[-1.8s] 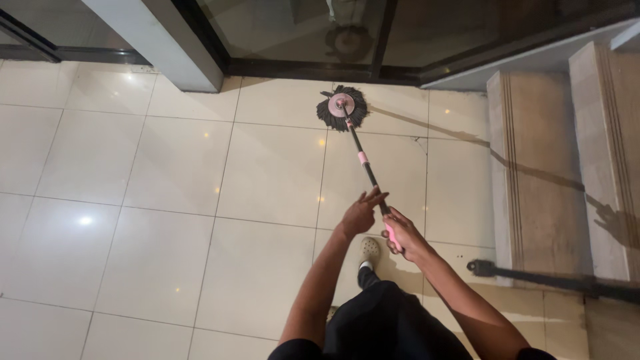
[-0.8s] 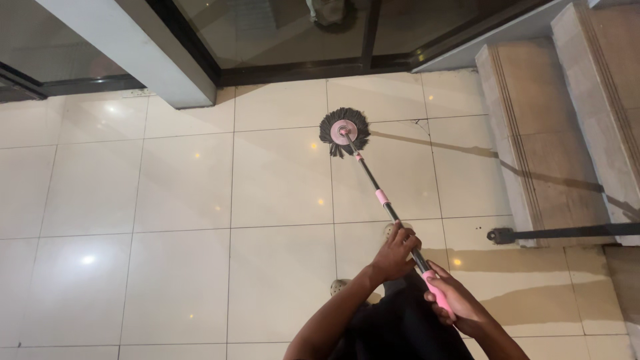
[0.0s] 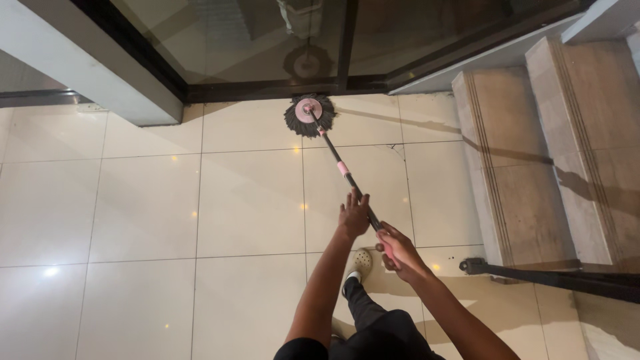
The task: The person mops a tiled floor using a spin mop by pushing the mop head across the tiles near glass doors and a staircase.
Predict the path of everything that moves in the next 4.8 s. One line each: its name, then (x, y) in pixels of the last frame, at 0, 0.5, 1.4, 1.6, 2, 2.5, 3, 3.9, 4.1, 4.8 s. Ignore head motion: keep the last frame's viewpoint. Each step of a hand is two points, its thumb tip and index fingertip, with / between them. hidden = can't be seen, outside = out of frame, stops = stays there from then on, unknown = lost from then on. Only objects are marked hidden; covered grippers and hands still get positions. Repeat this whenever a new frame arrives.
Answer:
pink and black spin mop: (343, 168) (399, 228) (384, 162) (391, 175) (434, 233) (432, 201) (420, 150) (449, 244) (442, 219) (425, 167)
left hand: (368, 218)/(366, 194) (435, 297)/(433, 271) (400, 210)/(403, 197) (410, 225)/(411, 212) (462, 299)/(462, 278) (450, 259)/(454, 243) (434, 200)/(434, 188) (459, 299)/(473, 280) (434, 276)/(460, 256) (418, 234)/(439, 214)
right hand: (381, 235)/(379, 223) (459, 328)/(448, 318) (419, 227)/(414, 220) (432, 248)/(427, 240) (497, 338)/(483, 327) (484, 285)/(471, 279) (467, 216)/(459, 219) (492, 339)/(484, 328) (466, 296)/(462, 289) (442, 227)/(440, 226)

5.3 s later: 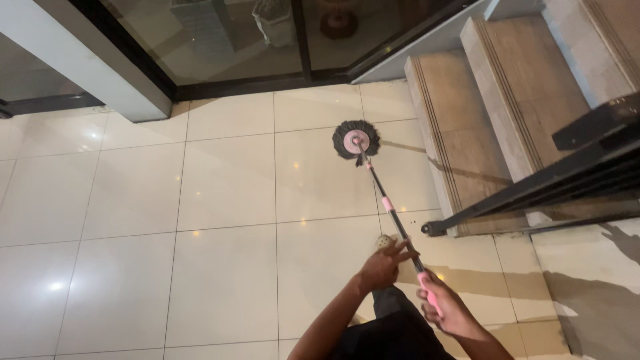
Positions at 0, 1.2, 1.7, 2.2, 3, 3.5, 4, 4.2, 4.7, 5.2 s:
pink and black spin mop: (387, 203) (364, 123) (383, 198) (380, 266) (364, 195) (372, 269) (373, 296) (365, 260) (351, 208) (376, 268)
left hand: (393, 267)/(416, 254) (382, 166)/(385, 159) (412, 253)/(413, 251) (416, 333)/(415, 328) (382, 245)/(383, 238) (396, 335)/(400, 331) outside (387, 321)/(392, 315) (366, 258)/(368, 243) (400, 334)/(404, 331)
right hand: (424, 279)/(418, 273) (384, 163)/(379, 167) (413, 275)/(410, 269) outside/(413, 355) (382, 253)/(378, 249) (402, 358)/(399, 348) outside (391, 347)/(388, 338) (369, 263)/(364, 260) (405, 356)/(403, 351)

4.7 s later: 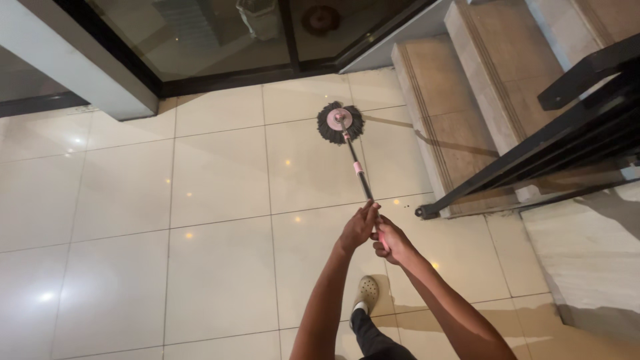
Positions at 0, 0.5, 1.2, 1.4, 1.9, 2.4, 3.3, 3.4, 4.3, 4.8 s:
pink and black spin mop: (357, 167) (385, 225) (382, 265) (369, 225) (360, 193) (361, 293) (327, 224) (323, 216) (307, 333) (304, 276)
left hand: (375, 217)/(376, 201) (412, 287)/(415, 285) (414, 332)/(416, 328) (392, 276)/(397, 274) (380, 248)/(379, 235) outside (355, 277)/(356, 271) (350, 266)/(352, 260) outside (327, 329)/(338, 314)
right hand: (377, 222)/(372, 220) (417, 308)/(415, 304) (419, 357)/(416, 344) (399, 300)/(395, 300) (380, 255)/(375, 254) outside (354, 289)/(351, 285) (348, 279)/(346, 278) outside (330, 355)/(332, 330)

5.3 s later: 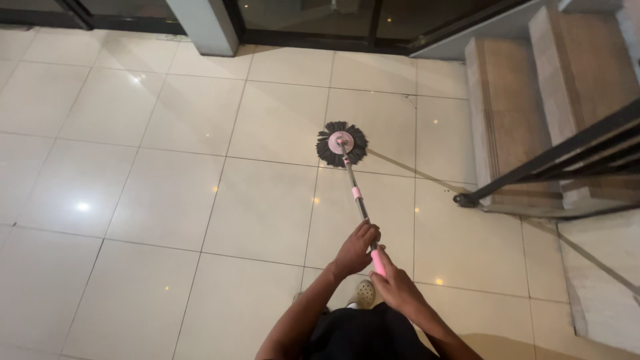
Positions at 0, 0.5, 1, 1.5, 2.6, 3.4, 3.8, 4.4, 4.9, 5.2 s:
pink and black spin mop: (356, 192) (360, 151) (355, 127) (349, 162) (344, 149) (341, 194) (340, 231) (340, 172) (338, 160) (338, 207)
left hand: (383, 247)/(379, 237) (376, 204)/(378, 196) (369, 171)/(372, 163) (361, 218)/(366, 206) (355, 201)/(357, 193) (356, 258)/(359, 246) (370, 302)/(364, 290) (356, 230)/(355, 221) (345, 214)/(347, 206) (355, 273)/(355, 262)
right hand: (373, 274)/(384, 247) (376, 221)/(385, 201) (369, 178)/(373, 169) (362, 231)/(368, 217) (352, 214)/(361, 206) (356, 277)/(362, 262) (363, 338)/(371, 312) (348, 246)/(357, 238) (338, 228)/(346, 218) (349, 296)/(357, 281)

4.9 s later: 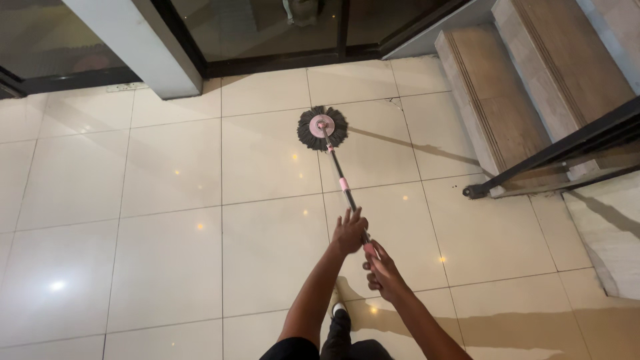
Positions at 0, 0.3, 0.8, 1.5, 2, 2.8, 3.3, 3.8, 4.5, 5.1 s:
pink and black spin mop: (343, 184) (359, 233) (387, 291) (359, 173) (367, 238) (366, 299) (345, 186) (357, 231) (373, 339) (343, 216)
left hand: (364, 235)/(364, 226) (395, 293)/(391, 282) outside/(430, 358) (376, 224)/(379, 209) (394, 299)/(397, 282) outside/(400, 356) (348, 256)/(365, 233) (373, 303)/(376, 275) outside (358, 277)/(368, 258)
right hand: (368, 256)/(370, 241) (403, 323)/(403, 303) outside (380, 231)/(378, 220) (408, 322)/(406, 302) outside (364, 237)/(367, 236) (393, 294)/(389, 278) outside (371, 285)/(373, 275)

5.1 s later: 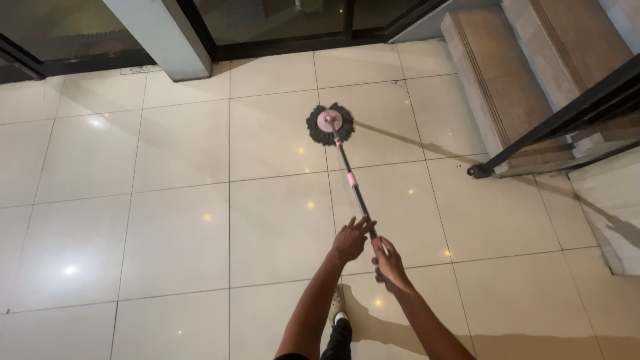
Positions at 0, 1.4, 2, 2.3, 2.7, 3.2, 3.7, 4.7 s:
pink and black spin mop: (352, 179) (367, 322) (348, 255) (363, 293) (374, 359) (355, 323) (341, 279) outside
left hand: (364, 239)/(375, 222) outside (363, 308)/(372, 293) (386, 354)/(391, 342) outside outside (360, 332)/(364, 317) outside
right hand: (376, 244)/(378, 238) outside (378, 342)/(374, 323) outside outside outside outside/(368, 356) outside

